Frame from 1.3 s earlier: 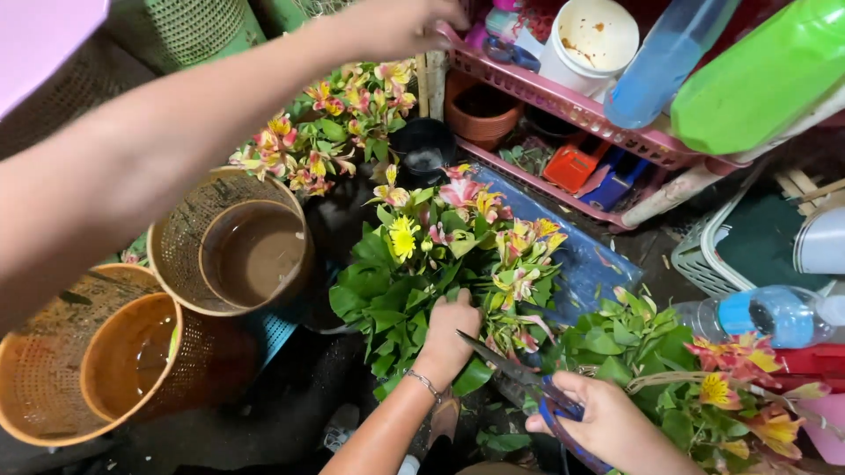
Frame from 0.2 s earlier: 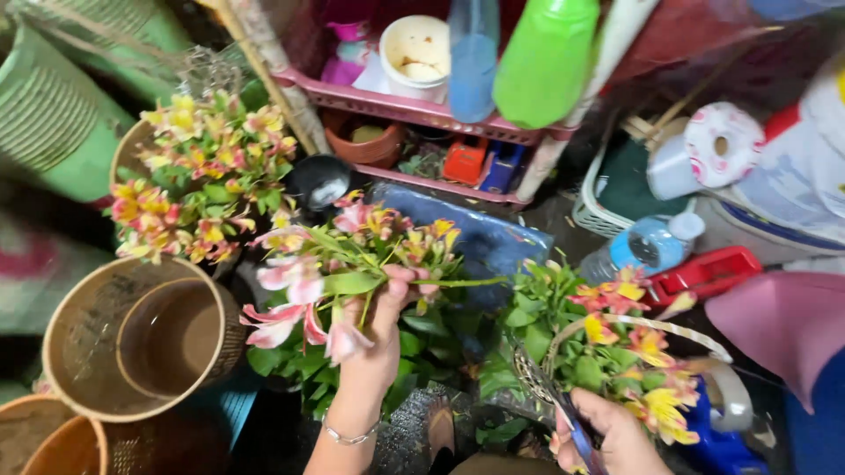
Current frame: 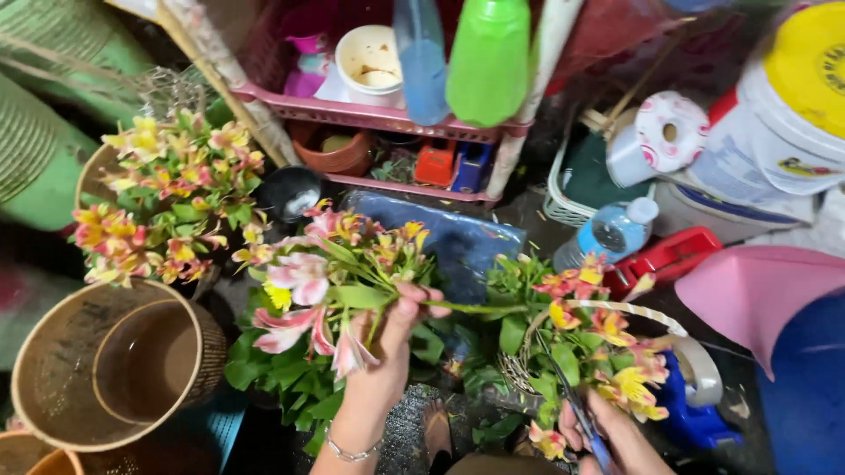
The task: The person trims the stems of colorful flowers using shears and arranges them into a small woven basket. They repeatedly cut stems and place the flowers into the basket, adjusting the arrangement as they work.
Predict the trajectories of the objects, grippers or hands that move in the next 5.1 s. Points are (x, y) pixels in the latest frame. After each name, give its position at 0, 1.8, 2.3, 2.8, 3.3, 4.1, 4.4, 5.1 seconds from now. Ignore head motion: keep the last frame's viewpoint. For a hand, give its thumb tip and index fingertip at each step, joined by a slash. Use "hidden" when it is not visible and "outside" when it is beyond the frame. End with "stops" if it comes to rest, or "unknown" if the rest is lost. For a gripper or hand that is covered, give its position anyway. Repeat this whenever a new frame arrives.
blue-handled shears: (574, 402) (682, 418) (671, 414) (647, 421) (730, 400) (737, 396) (653, 424) (445, 408)
pink alstroemeria stem: (337, 301) (505, 376) (495, 362) (507, 362) (512, 362) (511, 359) (504, 337) (504, 337)
left hand: (413, 303)/(428, 300) (517, 386)/(523, 384) (492, 370)/(489, 373) (519, 378)/(504, 365) (487, 387)/(499, 343) (479, 377)/(493, 346) (420, 328)/(426, 318) (381, 304)/(388, 300)
right hand: (590, 385)/(570, 430) (667, 451)/(662, 434) (657, 452)/(653, 425) (630, 460)/(636, 442) (700, 423)/(693, 403) (694, 400)/(712, 386) (608, 471)/(615, 420) (468, 418)/(467, 396)

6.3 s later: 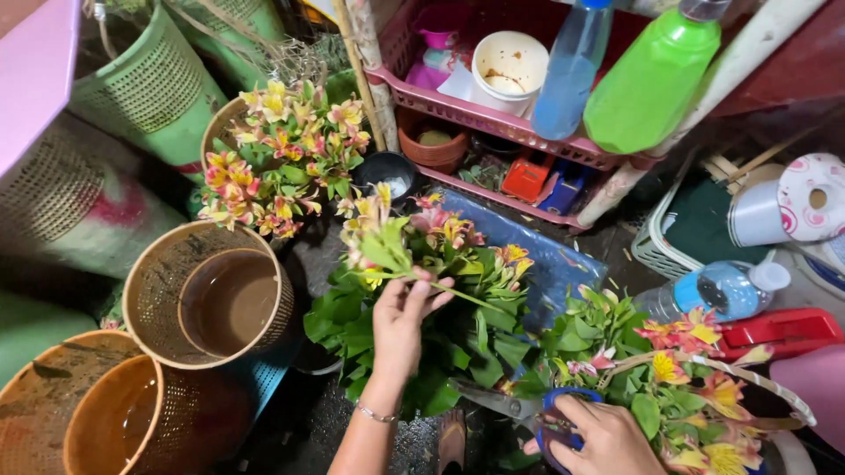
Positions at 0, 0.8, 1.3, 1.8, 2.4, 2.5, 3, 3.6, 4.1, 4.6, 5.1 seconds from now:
blue-handled shears: (528, 412) (570, 413) (559, 411) (565, 419) outside outside (721, 458) (612, 471) (609, 471) (611, 461) (690, 453)
small woven basket of flowers: (660, 385) (660, 385) (660, 385) (660, 385) (660, 385) (660, 385) (687, 405) (674, 438) (679, 438) (687, 434) (643, 417)
yellow-pink alstroemeria stem: (385, 251) (358, 321) (348, 322) (399, 292) (702, 436) (750, 430) outside (747, 417) (652, 411) (630, 408) (680, 454)
left hand: (424, 283)/(430, 280) (423, 323)/(426, 324) (429, 339)/(417, 298) (479, 387)/(457, 308) (636, 472)/(656, 403) outside/(702, 424) (711, 431)/(798, 385) outside outside outside (655, 427)/(742, 405)
right hand: (547, 433)/(549, 413) (554, 458)/(580, 397) (572, 441)/(590, 433) (567, 441)/(581, 439) (621, 444)/(628, 397) (677, 440)/(705, 428) outside (719, 388)/(694, 372) (634, 363)/(653, 367) (627, 369)/(617, 364) (652, 395)/(637, 392)

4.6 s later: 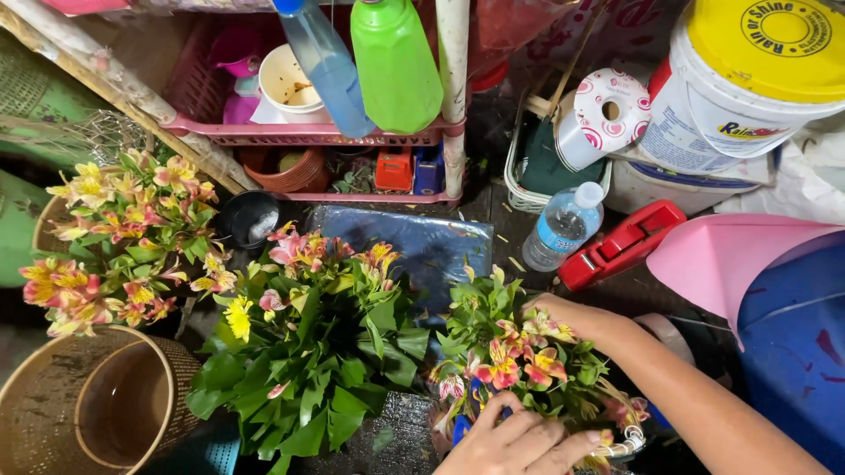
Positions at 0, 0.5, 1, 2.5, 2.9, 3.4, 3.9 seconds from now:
blue-handled shears: (465, 425) (524, 390) (448, 373) (375, 367) (384, 349) (342, 380) (365, 368)
small woven basket of flowers: (531, 369) (533, 357) (530, 363) (463, 342) stops
leafy arrangement with yellow chrysanthemum: (308, 346) (308, 346) (308, 346) (326, 315) (304, 324) (241, 345) (241, 345)
yellow-pink alstroemeria stem: (544, 346) (593, 370) (576, 384) hidden hidden hidden hidden
orange-yellow alstroemeria stem: (379, 261) (379, 261) (379, 261) (379, 261) (379, 261) (371, 388) (286, 326)
left hand: (577, 458)/(599, 421) (496, 376)/(552, 329) (463, 344)/(505, 301) (330, 377)/(334, 364) (234, 365)/(242, 372) (297, 385)/(322, 361) (268, 375)/(277, 358)
right hand: (529, 312)/(525, 310) (556, 327)/(546, 328) (588, 358)/(565, 319) (366, 395)/(369, 367) (376, 381)/(377, 350) (339, 415)/(347, 392) (356, 402)/(368, 385)

